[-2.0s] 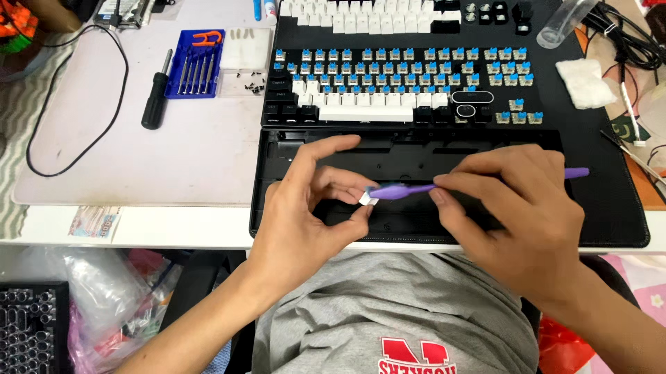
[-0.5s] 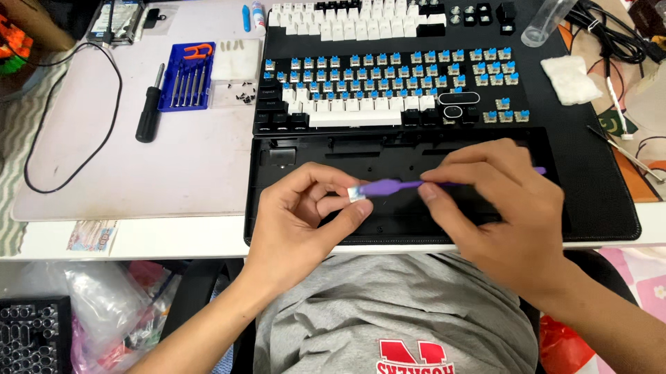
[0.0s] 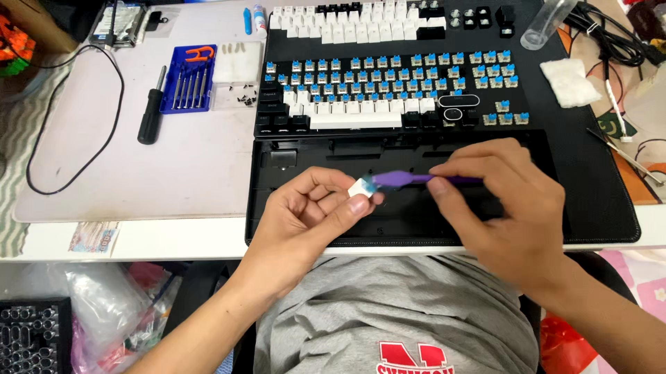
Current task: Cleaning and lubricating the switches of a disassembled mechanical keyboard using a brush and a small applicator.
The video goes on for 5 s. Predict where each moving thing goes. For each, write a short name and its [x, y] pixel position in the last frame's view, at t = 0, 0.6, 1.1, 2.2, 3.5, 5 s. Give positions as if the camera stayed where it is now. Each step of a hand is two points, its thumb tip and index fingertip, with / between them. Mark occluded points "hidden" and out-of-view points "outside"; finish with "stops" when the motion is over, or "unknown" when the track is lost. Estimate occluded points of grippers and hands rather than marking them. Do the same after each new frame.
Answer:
purple toothbrush: [447, 179] [446, 185] [448, 182] [447, 186] [465, 179] [454, 193]
white keycap: [360, 189] [361, 189] [362, 190] [365, 201] [341, 181] hidden
left hand: [361, 205]/[358, 192] [352, 196]/[358, 189] [361, 205]/[358, 187] [365, 217]/[349, 180] [338, 200]/[339, 178] [328, 99]/[321, 89]
right hand: [436, 175]/[438, 172] [436, 181]/[438, 178] [438, 177]/[442, 176] [430, 183]/[435, 182] [436, 176]/[442, 180] [420, 195]/[422, 198]

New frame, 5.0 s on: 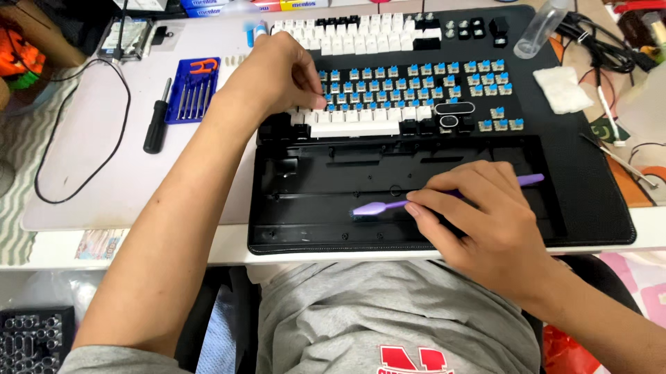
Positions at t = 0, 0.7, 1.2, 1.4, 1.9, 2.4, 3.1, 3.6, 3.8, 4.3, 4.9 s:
purple toothbrush: [442, 196] [453, 189] [459, 179] [455, 179] [448, 187] [415, 201] [431, 192] [441, 187] [435, 188] stops
white keycap: hidden hidden [325, 50] [316, 43] [353, 202] [343, 215] [345, 211] [348, 204] [348, 197] [351, 202] [351, 204]
left hand: [324, 108]/[317, 99] [320, 56]/[321, 57] [328, 59]/[326, 45] [325, 49]/[326, 42] [352, 215]/[358, 159] [352, 229]/[349, 166] [351, 215]/[354, 187] [358, 209]/[359, 177] [359, 208]/[360, 181] [361, 214]/[346, 195] [363, 224]/[355, 192]
right hand: [410, 199]/[413, 202] [423, 197]/[426, 192] [431, 186]/[433, 179] [433, 187]/[432, 177] [432, 186]/[431, 181] [405, 197]/[403, 201] [415, 191]/[411, 190] [426, 182]/[426, 183] [423, 186]/[422, 184] stops

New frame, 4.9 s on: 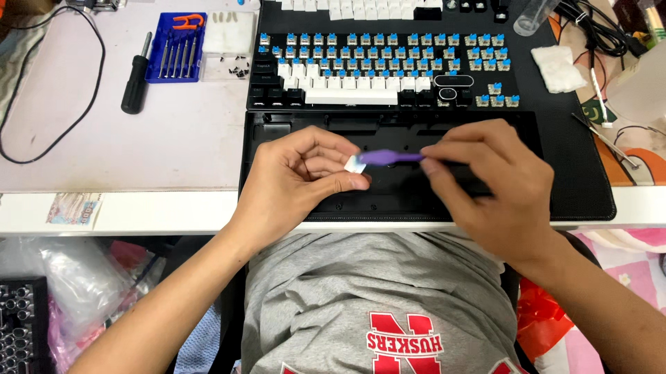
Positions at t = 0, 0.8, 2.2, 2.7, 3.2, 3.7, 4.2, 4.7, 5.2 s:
purple toothbrush: [441, 157] [444, 152] [440, 161] [451, 148] [439, 160] [443, 160] [465, 147] stops
white keycap: [355, 164] [357, 164] [351, 169] [353, 163] [353, 171] [357, 169] [317, 74] hidden hidden
left hand: [365, 187]/[357, 155] [366, 184]/[354, 157] [367, 188]/[355, 165] [360, 179]/[358, 160] [361, 188]/[355, 135] [364, 190]/[354, 129] [315, 95]/[325, 76] [333, 73]/[336, 70] [321, 76]/[334, 79]
right hand: [428, 154]/[428, 151] [430, 150]/[430, 149] [420, 157]/[419, 160] [438, 141]/[439, 146] [417, 161]/[416, 160] [419, 160]/[418, 160] [444, 146]/[441, 146] [440, 155]/[440, 152] [444, 155]/[446, 152]

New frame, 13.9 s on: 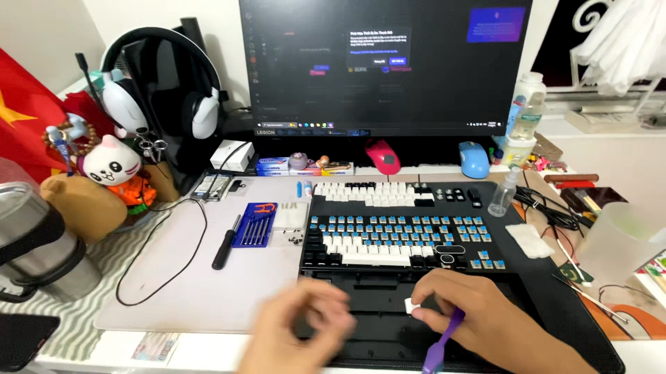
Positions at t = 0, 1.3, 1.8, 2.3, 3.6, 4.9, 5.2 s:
purple toothbrush: [450, 330] [445, 306] [447, 296] [452, 292] [460, 283] stops
white keycap: [411, 305] [400, 323] [398, 314] [396, 315] [391, 307] [394, 300] [389, 300]
left hand: [365, 331]/[359, 304] [402, 335]/[389, 275] [402, 328]/[391, 282] [402, 331]/[391, 281] [386, 310]/[393, 298] [393, 315]/[392, 294] [391, 314]/[390, 294]
right hand: [416, 314]/[416, 309] [427, 309]/[434, 310] [429, 299]/[438, 301] [429, 297]/[440, 299] [432, 286]/[442, 288] [428, 286]/[441, 292] [439, 279]/[445, 284]

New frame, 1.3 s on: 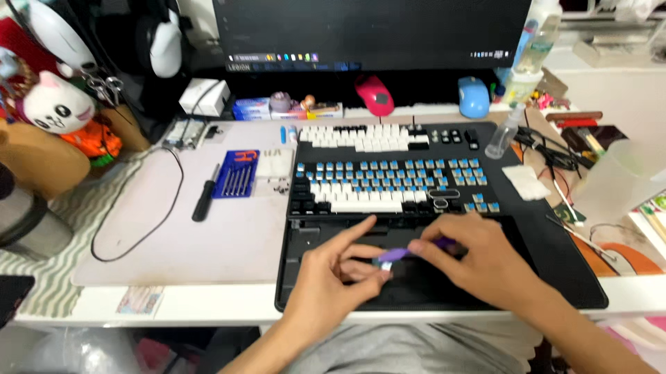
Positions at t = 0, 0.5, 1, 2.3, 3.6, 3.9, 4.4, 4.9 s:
purple toothbrush: [432, 247] [434, 238] [441, 234] [449, 225] [446, 224] [451, 221] [451, 222] [440, 250]
white keycap: [386, 266] [384, 258] [382, 259] [377, 250] [380, 244] [375, 244] [377, 252] [375, 259]
left hand: [387, 278]/[376, 219] [387, 271]/[378, 226] [387, 274]/[377, 225] [371, 254]/[379, 242] [379, 258]/[378, 238] [377, 258]/[375, 238] [380, 266]/[367, 225] [381, 269]/[375, 239]
right hand: [413, 252]/[420, 252] [416, 241]/[425, 244] [416, 240]/[427, 241] [420, 228]/[430, 230] [416, 229]/[429, 234] [428, 221]/[434, 226] [419, 229]/[428, 230] [399, 272]/[402, 245]

